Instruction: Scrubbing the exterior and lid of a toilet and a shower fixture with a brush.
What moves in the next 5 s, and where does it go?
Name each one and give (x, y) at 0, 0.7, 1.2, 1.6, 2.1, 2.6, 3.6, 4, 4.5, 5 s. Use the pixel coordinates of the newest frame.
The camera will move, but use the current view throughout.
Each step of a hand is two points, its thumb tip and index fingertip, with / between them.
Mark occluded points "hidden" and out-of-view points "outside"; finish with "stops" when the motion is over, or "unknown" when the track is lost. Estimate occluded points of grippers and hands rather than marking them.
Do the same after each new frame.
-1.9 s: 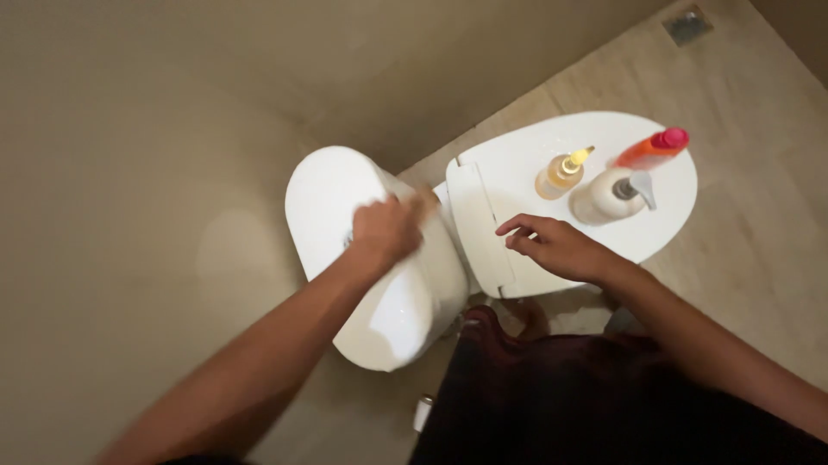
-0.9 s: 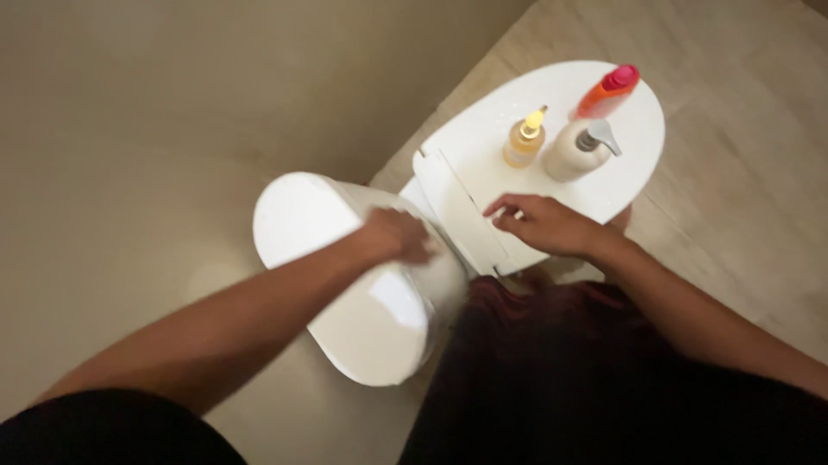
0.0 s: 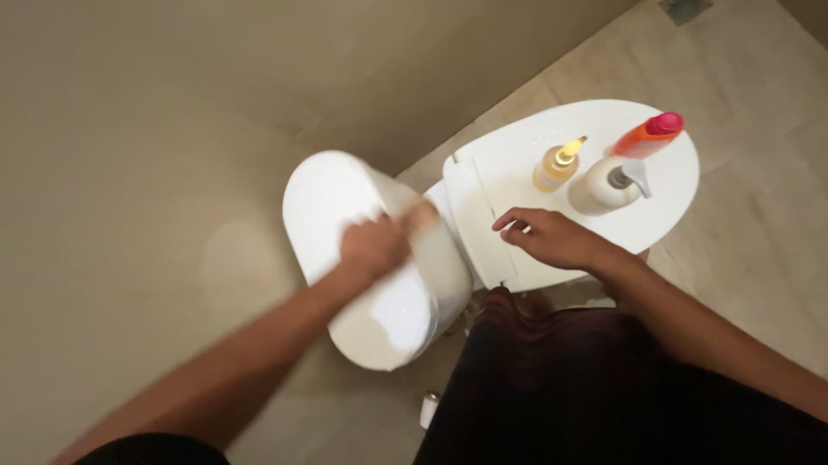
wooden scrub brush: (406, 226) (308, 156) (344, 188) (315, 153) (354, 138) (394, 246) (404, 325) (308, 273) (371, 298) (343, 302)
left hand: (401, 246)/(407, 216) (348, 171)/(306, 149) (364, 214)/(320, 190) (351, 170)/(313, 146) (373, 163)/(351, 133) (396, 268)/(396, 236) (423, 352)/(391, 319) (378, 290)/(339, 292) (391, 311)/(348, 298) (380, 312)/(338, 297)
right hand: (504, 233)/(496, 228) (498, 238)/(490, 233) (507, 235)/(499, 232) (511, 243)/(502, 239) (526, 238)/(518, 234) (541, 242)/(530, 237) (526, 256)/(516, 252) (499, 263)/(489, 261) (423, 279)/(416, 274) (384, 286)/(360, 270)

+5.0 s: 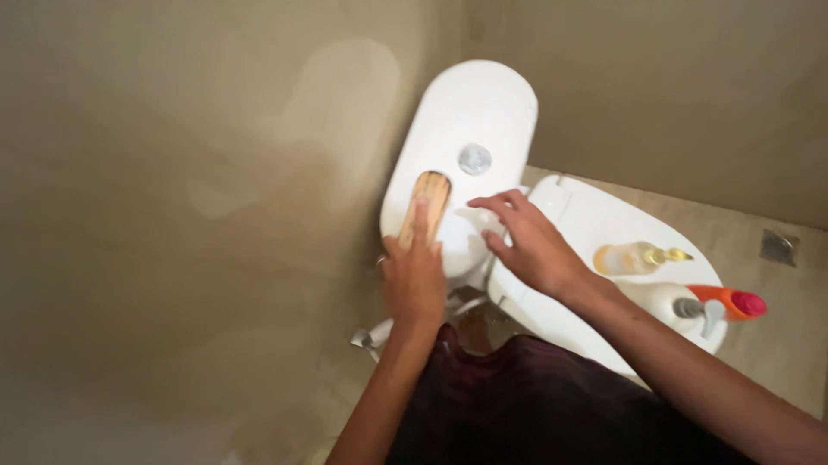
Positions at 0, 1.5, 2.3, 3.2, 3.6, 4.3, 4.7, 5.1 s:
wooden scrub brush: (423, 213) (442, 188) (388, 184) (411, 193) (489, 79) (464, 99) (497, 76) (502, 101)
left hand: (444, 250)/(425, 205) (445, 214)/(454, 196) (406, 200)/(400, 175) (430, 208)/(422, 178) (503, 110)/(496, 77) (473, 135)/(471, 103) (507, 112)/(498, 64) (503, 139)/(501, 96)
right hand: (486, 235)/(475, 204) (448, 213)/(462, 178) (407, 203)/(396, 167) (432, 201)/(409, 177) (498, 105)/(480, 72) (472, 122)/(461, 84) (528, 164)/(531, 117) (578, 265)/(582, 223)

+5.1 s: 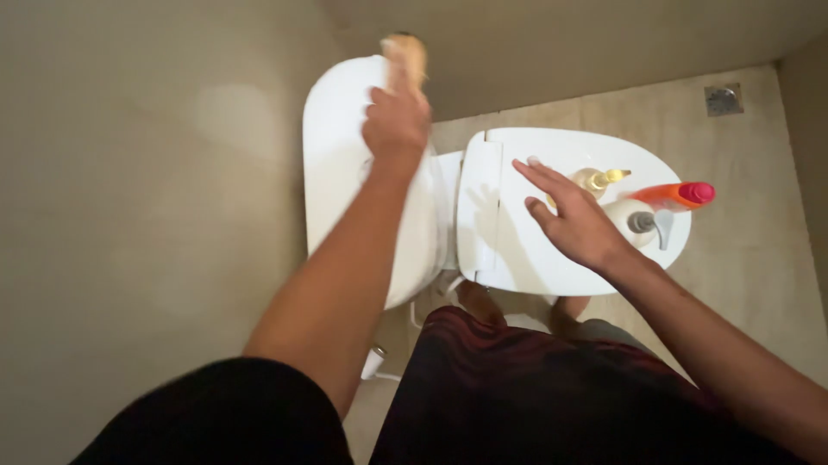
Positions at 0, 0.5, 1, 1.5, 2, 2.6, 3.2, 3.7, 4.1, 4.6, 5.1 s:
wooden scrub brush: (404, 72) (413, 159) (424, 137) (431, 197) (452, 175) (425, 115) (438, 96) (405, 160) (381, 124) (370, 137) (378, 195)
left hand: (421, 109)/(401, 68) (411, 191)/(423, 152) (403, 175)/(429, 138) (438, 234)/(422, 180) (379, 233)/(360, 196) (372, 228)/(364, 205) (368, 230)/(361, 211) (343, 222)/(335, 203) (334, 233)/(322, 218) (337, 227)/(326, 212) (373, 203)/(356, 159)
right hand: (533, 203)/(521, 161) (569, 224)/(552, 193) (573, 237)/(554, 212) (430, 189)/(438, 183) (447, 169)/(462, 157) (422, 127)/(445, 103) (428, 97)/(444, 75) (412, 197)/(413, 156) (384, 163)/(367, 130) (380, 148)/(368, 118) (389, 219)/(375, 176)

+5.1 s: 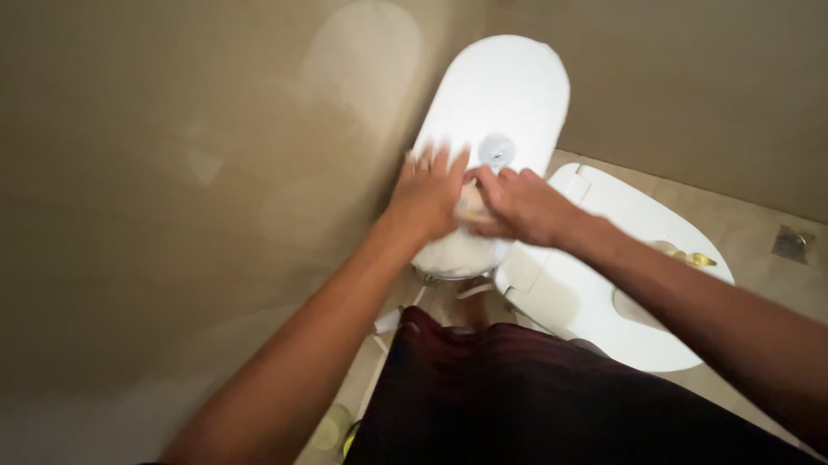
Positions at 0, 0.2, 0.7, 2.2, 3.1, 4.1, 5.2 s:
wooden scrub brush: (468, 198) (461, 232) (461, 251) (460, 220) (483, 153) (440, 134) (475, 243)
left hand: (458, 202)/(463, 153) (455, 245)/(446, 198) (465, 256)/(439, 221) (476, 234)/(441, 209) (492, 175)/(465, 147) (450, 163)/(422, 150) (477, 262)/(458, 236)
right hand: (471, 225)/(474, 177) (470, 240)/(476, 205) (472, 245)/(474, 213) (481, 224)/(463, 187) (498, 183)/(490, 127) (439, 148)/(440, 126) (473, 245)/(488, 223)

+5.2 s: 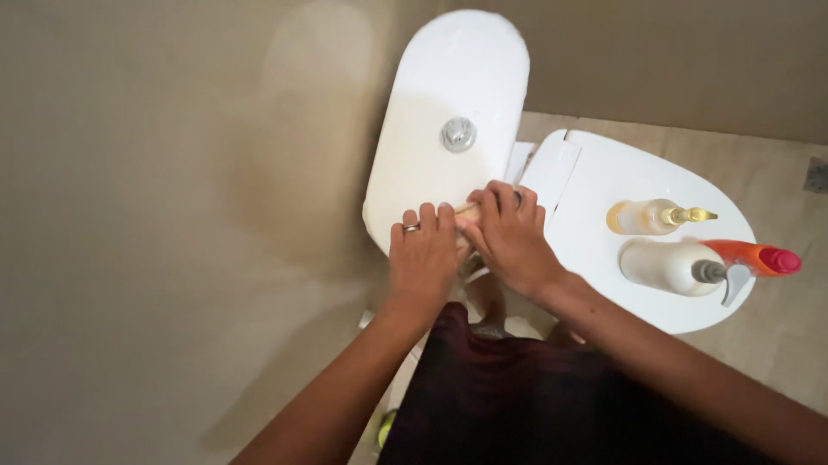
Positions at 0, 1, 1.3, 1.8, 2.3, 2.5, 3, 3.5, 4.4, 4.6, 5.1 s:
wooden scrub brush: (464, 218) (463, 23) (427, 90) (417, 220) (453, 209) (477, 118) (462, 152) (574, 200) outside outside outside
left hand: (469, 237)/(447, 212) (453, 30)/(445, 27) (419, 116)/(405, 106) (417, 244)/(398, 233) (451, 228)/(431, 216) (457, 155)/(452, 146) (463, 188)/(443, 178) (592, 222)/(540, 202) outside outside outside
right hand: (462, 221)/(477, 196) (453, 22)/(455, 10) (417, 107)/(410, 81) (412, 237)/(411, 199) (442, 216)/(449, 180) (462, 141)/(471, 104) (461, 181)/(463, 142) (757, 378)/(789, 330) outside outside outside

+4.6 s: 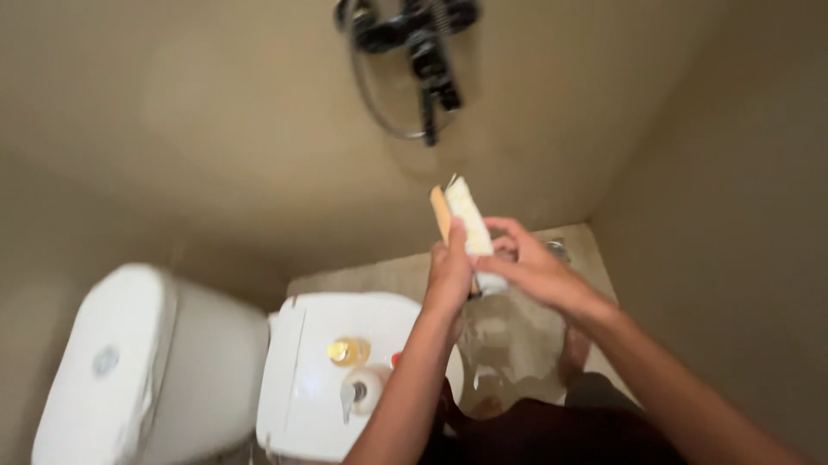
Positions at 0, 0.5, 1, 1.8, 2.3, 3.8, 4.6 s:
wooden scrub brush: (463, 235) (399, 115) (474, 131) (385, 87) (415, 113) (410, 110) (362, 72)
metal shower hose: (446, 116) (446, 116) (446, 116) (446, 116) (446, 116) (481, 87) (493, 66)
left hand: (452, 220)/(473, 233) (395, 119)/(399, 133) (447, 123)/(452, 128) (420, 90)/(392, 116) (431, 96)/(392, 136) (435, 138)/(397, 116) (382, 77)/(340, 85)
right hand: (480, 261)/(482, 223) (491, 121)/(476, 106) (482, 103)/(474, 111) (491, 89)/(475, 101) (490, 85)/(474, 95) (473, 93)/(477, 106) (485, 72)/(483, 81)

